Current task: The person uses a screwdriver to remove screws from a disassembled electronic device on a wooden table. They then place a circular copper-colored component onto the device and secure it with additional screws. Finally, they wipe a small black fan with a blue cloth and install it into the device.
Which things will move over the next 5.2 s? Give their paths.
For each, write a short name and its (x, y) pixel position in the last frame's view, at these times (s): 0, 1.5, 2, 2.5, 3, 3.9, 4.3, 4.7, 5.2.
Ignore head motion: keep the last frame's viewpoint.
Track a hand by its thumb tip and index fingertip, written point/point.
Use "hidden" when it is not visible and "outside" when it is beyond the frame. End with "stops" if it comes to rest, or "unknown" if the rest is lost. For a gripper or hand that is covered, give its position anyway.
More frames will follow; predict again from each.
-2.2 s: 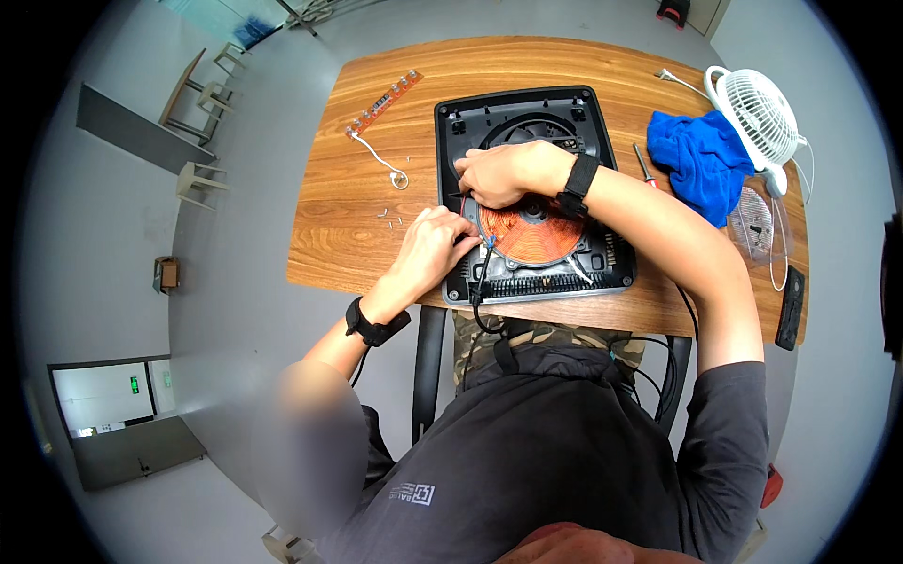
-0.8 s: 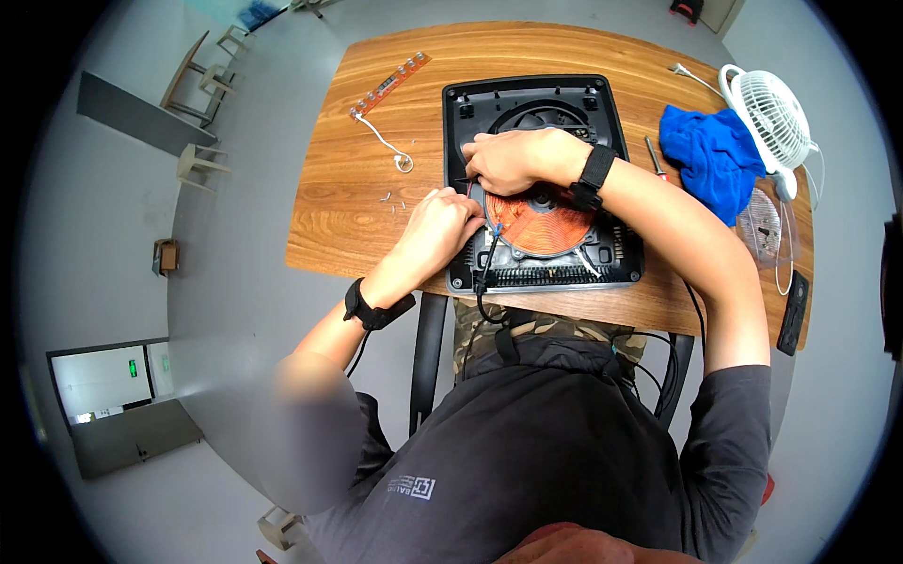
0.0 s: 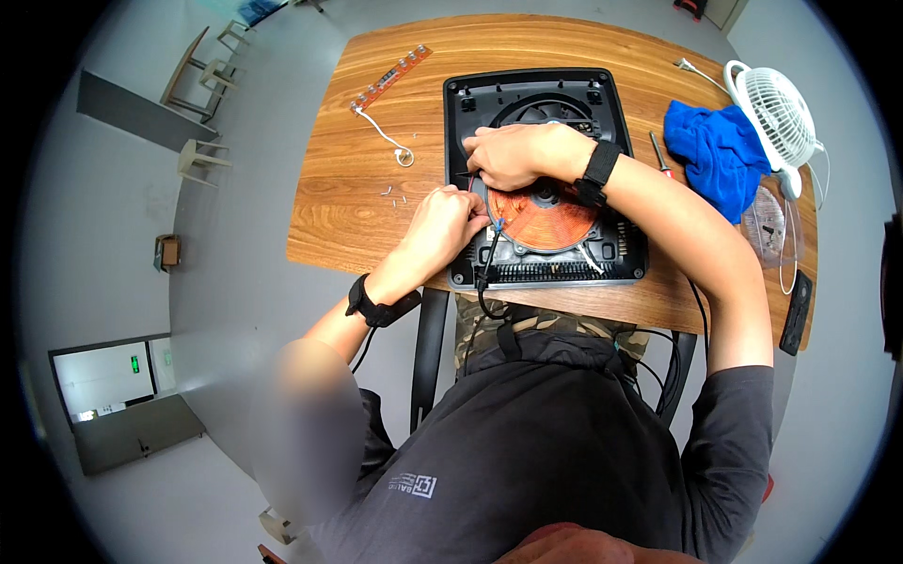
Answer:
red and black handled screwdriver: (666, 172) (666, 172) (666, 172) (666, 172) (668, 184) (674, 159) (663, 133) (649, 127) (635, 104)
thin red and black fan wire: (471, 185) (483, 164) (482, 157) stops
left hand: (485, 222)/(479, 214) (470, 188)/(468, 180) (466, 147)/(465, 140) (422, 124)/(421, 118) (378, 175)/(375, 172) (411, 153)/(409, 144) (409, 153)/(410, 144) (403, 160)/(409, 145) (414, 117)/(426, 99)
right hand: (484, 175)/(478, 172) (563, 123)/(552, 118) (599, 134)/(597, 127) (670, 139)/(674, 135) (663, 191)/(685, 192) (671, 170)/(687, 172) (660, 150)/(671, 143) (650, 146)/(658, 136) (638, 123)/(635, 103)

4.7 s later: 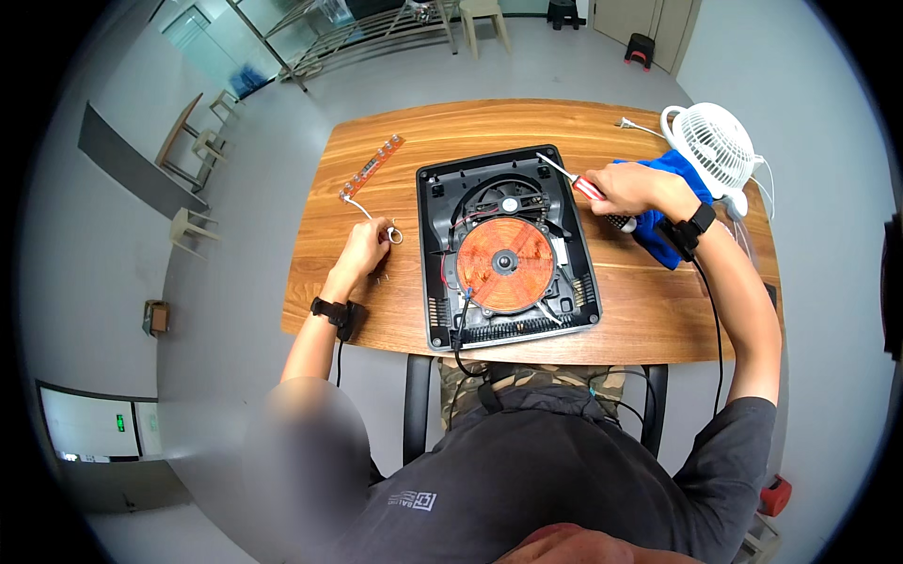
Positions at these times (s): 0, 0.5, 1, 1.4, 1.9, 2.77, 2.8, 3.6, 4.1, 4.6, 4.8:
red and black handled screwdriver: (588, 190) (573, 174) (593, 180) (582, 189) (576, 196) (571, 159) (572, 157) (564, 160) (561, 159) (556, 162) (552, 156)
small silver screw: hidden hidden (503, 173) (500, 186) (503, 197) hidden hidden hidden hidden hidden hidden
left hand: (385, 241)/(389, 228) (393, 203)/(403, 187) (487, 191)/(499, 180) (495, 196)/(508, 185) (498, 198)/(516, 182) (543, 193)/(547, 177) (546, 192)/(550, 176) (543, 197)/(550, 184) (543, 199)/(549, 186) (533, 185)/(543, 174) (551, 177)/(554, 159)
right hand: (594, 206)/(602, 195) (581, 188)/(578, 171) (593, 191)/(595, 179) (578, 200)/(577, 186) (577, 206)/(572, 191) (562, 154)/(569, 126) (559, 149)/(565, 122) (544, 148)/(549, 122) (541, 149)/(546, 123) (544, 145)/(557, 128) (527, 143)/(557, 132)

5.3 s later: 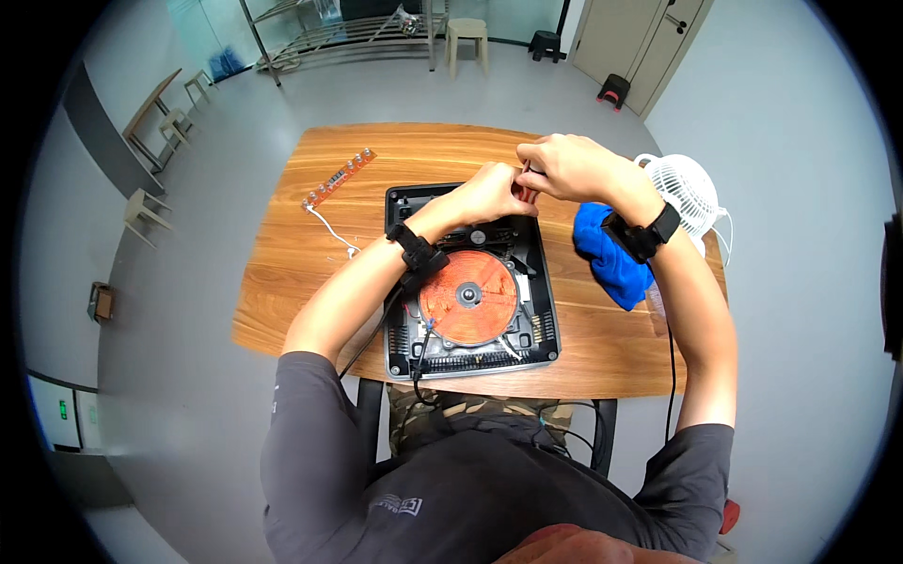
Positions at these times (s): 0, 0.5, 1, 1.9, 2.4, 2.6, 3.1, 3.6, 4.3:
left hand: (534, 216)/(523, 201) (537, 207)/(531, 185) (535, 208)/(532, 196) (537, 209)/(535, 181) (533, 211)/(524, 194) (533, 214)/(527, 198) (530, 214)/(524, 201) (528, 213)/(518, 199) (472, 199)/(478, 181)
right hand: (520, 178)/(536, 168) (530, 181)/(541, 166) (525, 178)/(538, 165) (526, 188)/(537, 169) (532, 189)/(539, 163) (527, 195)/(551, 179) (524, 196)/(538, 173) (523, 194)/(540, 173) (528, 187)/(548, 167)

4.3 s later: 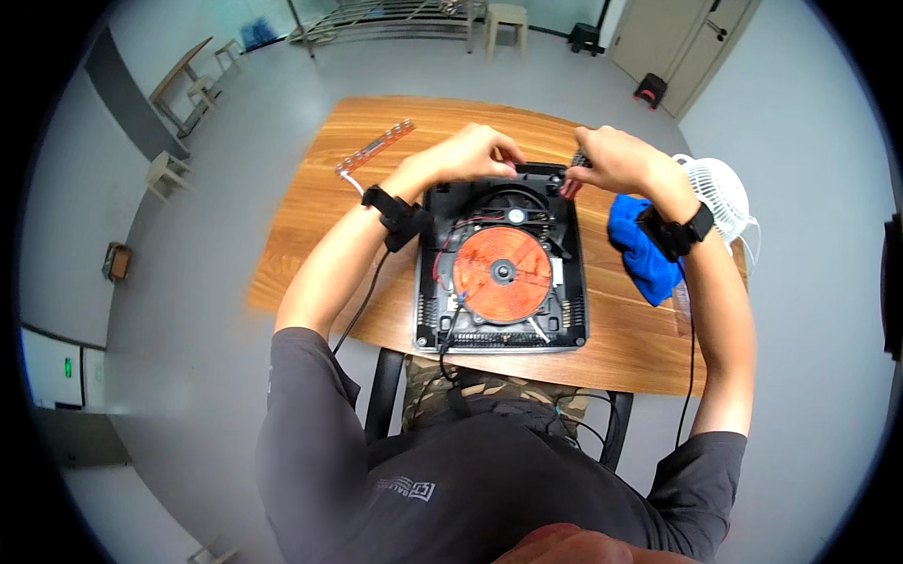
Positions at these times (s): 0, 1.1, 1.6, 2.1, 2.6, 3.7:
red and black handled screwdriver: (571, 185) (562, 186) (561, 186) (560, 188) (514, 170) (495, 179)
small silver screw: hidden (361, 221) (371, 187) (453, 207) (475, 212) (471, 214)
left hand: (513, 178)/(521, 161) (359, 228)/(356, 225) (372, 190)/(370, 185) (445, 208)/(449, 203) (470, 212)/(467, 206) (470, 218)/(465, 210)
right hand: (572, 172)/(592, 154) (556, 171)/(575, 151) (553, 166)/(571, 160) (551, 174)/(570, 154) (515, 154)/(539, 128) (497, 172)/(519, 143)

